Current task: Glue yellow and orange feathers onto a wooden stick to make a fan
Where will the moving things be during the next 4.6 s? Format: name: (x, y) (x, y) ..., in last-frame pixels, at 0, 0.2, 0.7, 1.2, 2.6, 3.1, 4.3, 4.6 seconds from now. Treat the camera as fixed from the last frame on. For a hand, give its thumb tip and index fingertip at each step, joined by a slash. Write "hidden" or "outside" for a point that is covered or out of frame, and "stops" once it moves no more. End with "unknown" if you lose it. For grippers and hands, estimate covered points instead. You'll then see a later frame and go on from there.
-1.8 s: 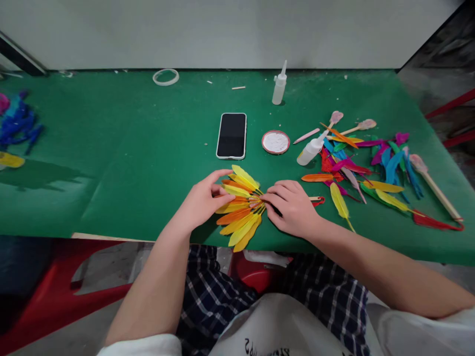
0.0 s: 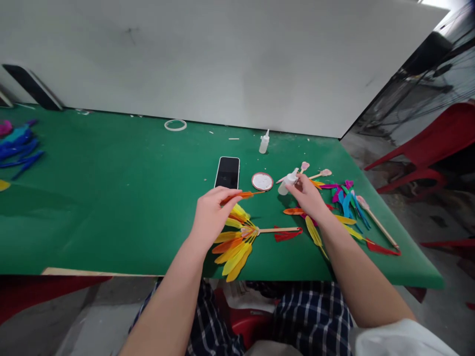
orange feather: (243, 195) (243, 190) (245, 186) (246, 188) (250, 186) (279, 208) (289, 214) (289, 214)
white glue bottle with yellow label: (288, 184) (291, 171) (310, 177) (308, 189) (287, 193) (322, 184) (315, 187) (315, 187)
left hand: (240, 196)/(244, 192) (239, 193)/(243, 188) (241, 190)/(245, 185) (239, 193)/(243, 188) (241, 193)/(246, 183) (262, 214)/(279, 209) (273, 220)/(289, 216) (272, 220)/(290, 216)
right hand: (285, 184)/(287, 178) (290, 173)/(289, 168) (305, 169)/(310, 173) (300, 176)/(307, 183) (283, 194)/(280, 191) (334, 163)/(316, 175) (328, 161)/(309, 181) (327, 162)/(308, 181)

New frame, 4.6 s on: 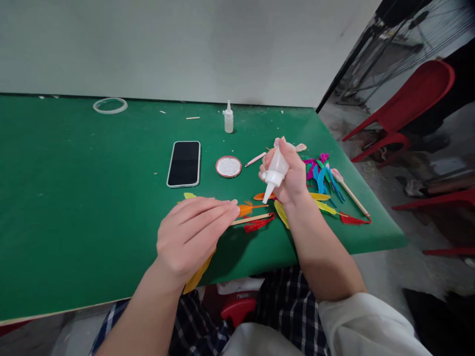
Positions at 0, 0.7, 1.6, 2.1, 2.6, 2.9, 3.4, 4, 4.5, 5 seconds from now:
orange feather: (244, 210) (245, 210) (231, 200) (241, 207) (241, 206) (241, 206) (235, 202) (237, 206) stops
white glue bottle with yellow label: (277, 170) (276, 171) (267, 162) (276, 166) (269, 169) (270, 169) (277, 166) (279, 164) (267, 170) (265, 170)
left hand: (226, 219)/(241, 215) (225, 220)/(242, 214) (209, 210)/(227, 203) (223, 216)/(239, 211) (224, 218)/(238, 210) (224, 217)/(238, 211) (214, 212)/(233, 206) (217, 213)/(235, 209) stops
right hand: (290, 135)/(271, 162) (288, 136)/(269, 164) (273, 143)/(260, 146) (290, 133)/(270, 161) (281, 136)/(265, 157) (279, 137)/(266, 160) (278, 143)/(273, 145) (290, 133)/(271, 162) (280, 139)/(261, 162) (275, 140)/(261, 160)

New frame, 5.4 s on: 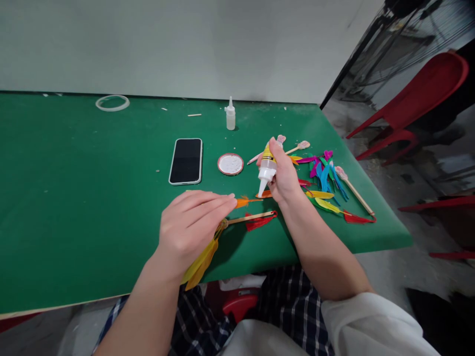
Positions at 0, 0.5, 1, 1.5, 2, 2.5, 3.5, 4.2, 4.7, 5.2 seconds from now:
orange feather: (241, 203) (242, 202) (241, 202) (240, 202) (240, 203) (235, 202) (198, 231) (187, 218) (190, 227) (191, 228)
white glue bottle with yellow label: (267, 167) (267, 167) (272, 167) (272, 166) (267, 167) (275, 163) (258, 155) (239, 175) stops
left hand: (222, 211)/(240, 206) (222, 211)/(240, 206) (219, 210)/(237, 206) (220, 210)/(238, 206) (220, 210)/(238, 207) (213, 213)/(233, 207) (166, 239)/(184, 243) (180, 221)/(172, 204) (186, 222)/(178, 202) (187, 224)/(179, 204)
right hand: (277, 136)/(263, 157) (275, 137)/(261, 157) (281, 136)/(265, 159) (280, 136)/(265, 160) (275, 138)/(258, 162) (294, 129)/(265, 157) (253, 158)/(253, 146) (233, 190)/(235, 161) (229, 218)/(219, 218) (227, 231)/(212, 229)

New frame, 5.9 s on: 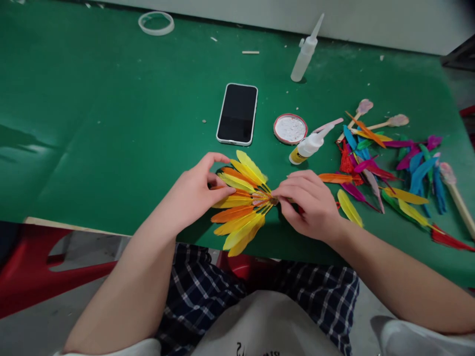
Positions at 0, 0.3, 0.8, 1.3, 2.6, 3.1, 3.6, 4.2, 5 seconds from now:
left hand: (234, 189)/(231, 166) (234, 187)/(230, 164) (234, 186)/(230, 163) (231, 186)/(224, 160) (238, 184)/(231, 156) (239, 185)/(233, 157) stops
right hand: (283, 202)/(270, 198) (278, 203)/(265, 199) (276, 202)/(264, 199) (275, 203)/(262, 198) (274, 203)/(262, 199) (272, 202)/(260, 197) (270, 201)/(260, 197) (268, 200)/(259, 198) (275, 198)/(266, 200)

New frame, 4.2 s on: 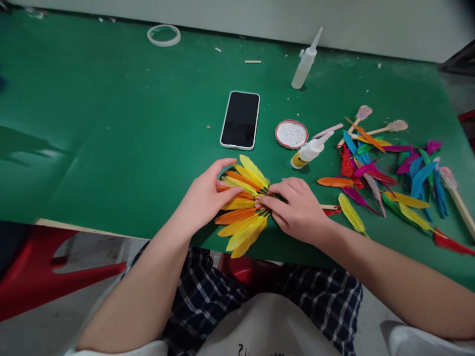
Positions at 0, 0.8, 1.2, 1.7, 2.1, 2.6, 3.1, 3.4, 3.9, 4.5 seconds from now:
left hand: (241, 188)/(237, 163) (242, 189)/(237, 163) (242, 190)/(237, 164) (240, 186)/(233, 160) (237, 187)/(234, 161) (238, 188)/(236, 161) (238, 190)/(236, 162) (238, 190)/(237, 162) (239, 189)/(237, 163) (256, 208)/(259, 202)
right hand: (270, 203)/(261, 201) (277, 201)/(268, 203) (274, 202)/(266, 202) (275, 199)/(265, 190) (275, 201)/(264, 194) (274, 202)/(262, 200) (271, 203)/(260, 200) (270, 202)/(259, 199) (270, 202)/(259, 200) (281, 199)/(269, 200)

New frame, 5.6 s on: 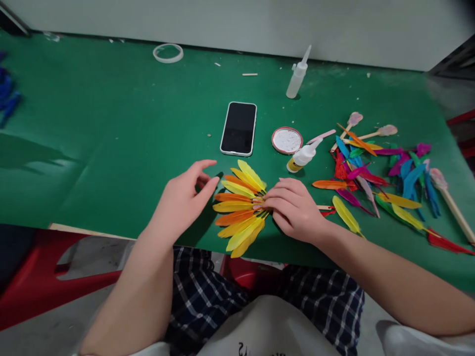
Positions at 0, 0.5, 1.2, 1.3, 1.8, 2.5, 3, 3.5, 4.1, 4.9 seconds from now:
yellow and orange feather fan on a wooden stick: (254, 206) (254, 207) (253, 207) (254, 205) (253, 183) (234, 132) (256, 136) (302, 151) stops
orange feather: (232, 198) (232, 198) (232, 198) (232, 198) (228, 185) (179, 111) (206, 116) (267, 112) (267, 107) (277, 107)
left hand: (220, 182)/(220, 166) (231, 189)/(232, 164) (232, 188)/(233, 165) (231, 188)/(232, 165) (199, 162)/(201, 147) (242, 136)/(236, 128) (264, 142)/(254, 125) (314, 174)/(306, 150) (306, 169)/(303, 156) (307, 170)/(306, 162)
right hand: (274, 207)/(262, 207) (271, 212)/(259, 211) (271, 213)/(258, 211) (273, 208)/(265, 202) (273, 195)/(279, 196) (246, 169)/(255, 168) (269, 172)/(269, 167) (316, 134)/(313, 123) (317, 137)/(309, 132) (312, 145)/(310, 131)

